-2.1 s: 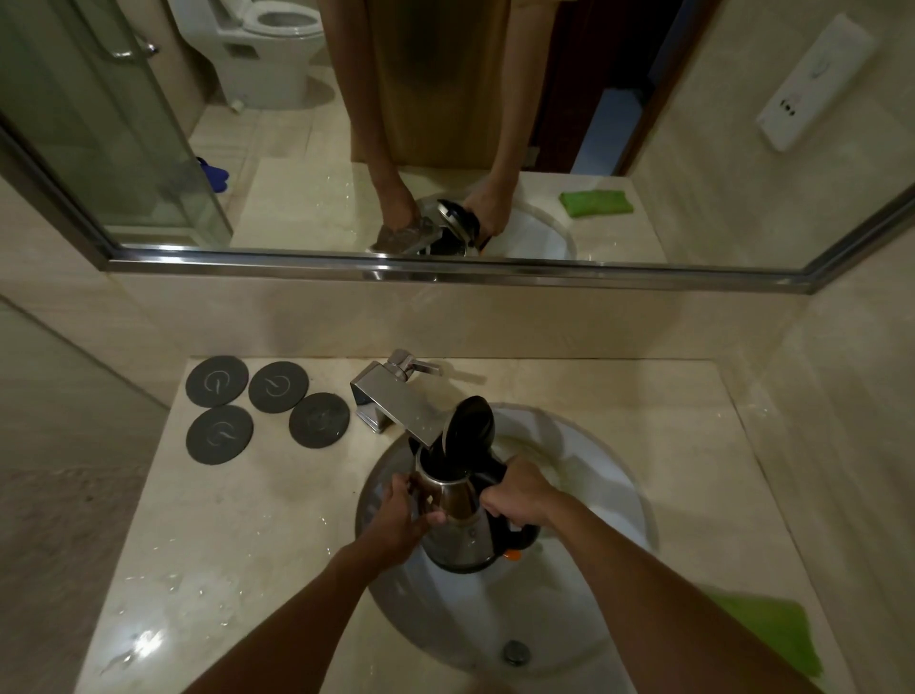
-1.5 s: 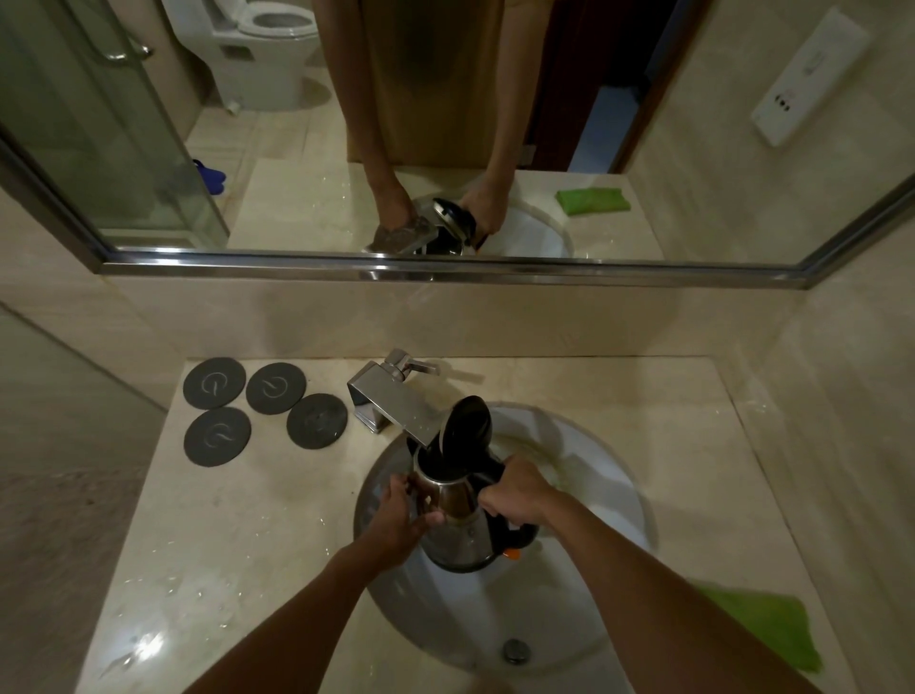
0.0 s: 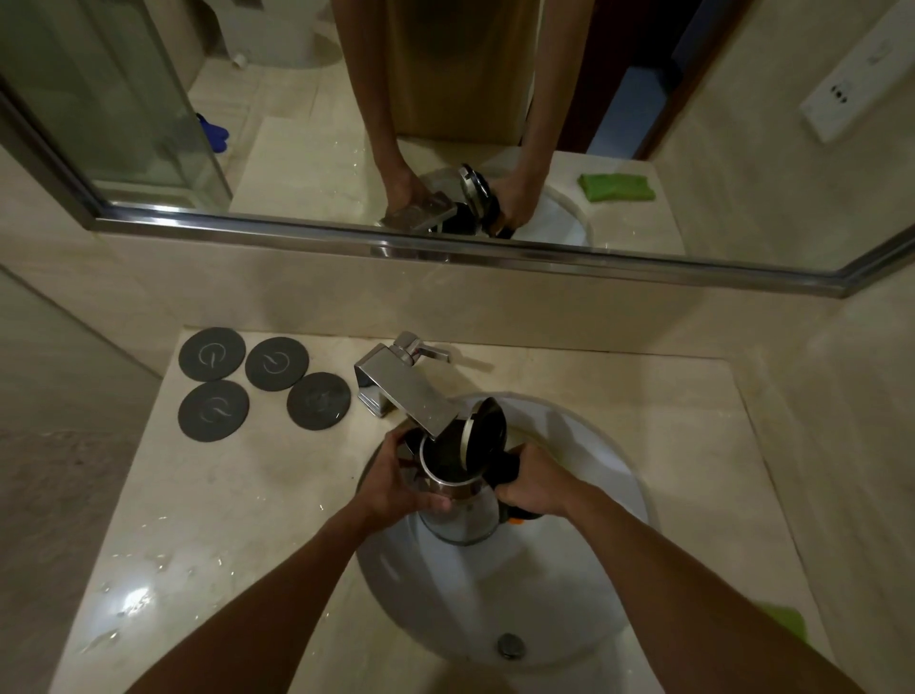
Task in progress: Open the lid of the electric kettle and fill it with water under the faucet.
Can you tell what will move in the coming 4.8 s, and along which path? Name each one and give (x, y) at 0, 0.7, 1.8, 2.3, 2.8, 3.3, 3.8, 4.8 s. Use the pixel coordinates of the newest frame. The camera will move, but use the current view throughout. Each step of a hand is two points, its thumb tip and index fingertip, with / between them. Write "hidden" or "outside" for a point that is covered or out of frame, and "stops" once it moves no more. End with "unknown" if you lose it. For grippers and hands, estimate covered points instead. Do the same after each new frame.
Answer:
right hand: (497, 492)/(500, 492) (490, 490)/(501, 492) (501, 499)/(501, 498) (503, 498)/(504, 495) (506, 501)/(505, 493) stops

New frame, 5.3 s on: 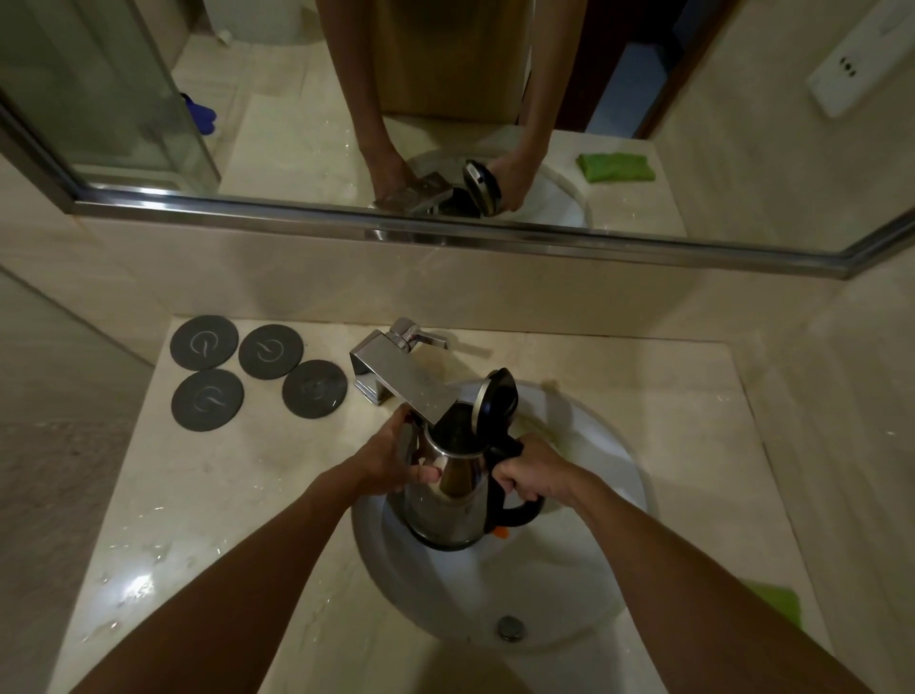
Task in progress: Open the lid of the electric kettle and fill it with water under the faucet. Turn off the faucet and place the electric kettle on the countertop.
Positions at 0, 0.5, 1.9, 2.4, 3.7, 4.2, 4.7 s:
stainless steel electric kettle: (450, 481) (452, 481) (450, 484) (454, 487) (342, 567) (262, 578) (250, 610)
left hand: (440, 475)/(429, 408) (441, 474)/(432, 408) (436, 493)/(424, 417) (444, 504)/(439, 433) (328, 651)/(272, 535) (225, 673)/(176, 547) (222, 671)/(161, 556)
right hand: (507, 487)/(507, 481) (510, 487)/(512, 483) (506, 501)/(507, 495) (513, 515)/(510, 506) (412, 574)/(417, 563) (316, 599)/(317, 601) (186, 661)/(216, 486)

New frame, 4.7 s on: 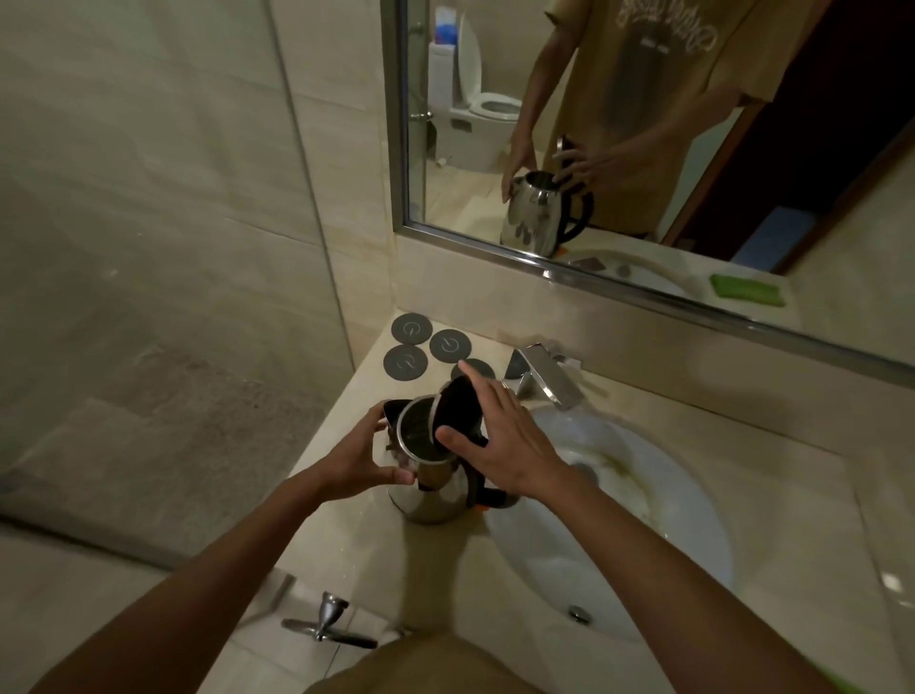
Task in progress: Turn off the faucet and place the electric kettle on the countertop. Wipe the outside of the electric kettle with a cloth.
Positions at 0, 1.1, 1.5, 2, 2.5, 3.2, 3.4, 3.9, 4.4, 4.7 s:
green cloth: (819, 674) (819, 674) (819, 674) (819, 674) (819, 674) outside outside (701, 540) (584, 435) (520, 441)
left hand: (418, 477)/(407, 401) (534, 400)/(530, 395) (537, 385)/(534, 381) (577, 417)/(572, 420) (723, 566)/(712, 564) (697, 573)/(689, 572) (693, 567)/(682, 569) (627, 481)/(620, 484) (510, 427)/(487, 419) (507, 437)/(485, 418)
right hand: (437, 427)/(462, 359) (566, 390)/(578, 373) (556, 360)/(570, 361) (607, 403)/(612, 403) (779, 624)/(780, 609) (747, 674)/(760, 658) (778, 660)/(768, 648) (737, 490)/(734, 498) (579, 418)/(574, 429) (527, 456)/(522, 467)

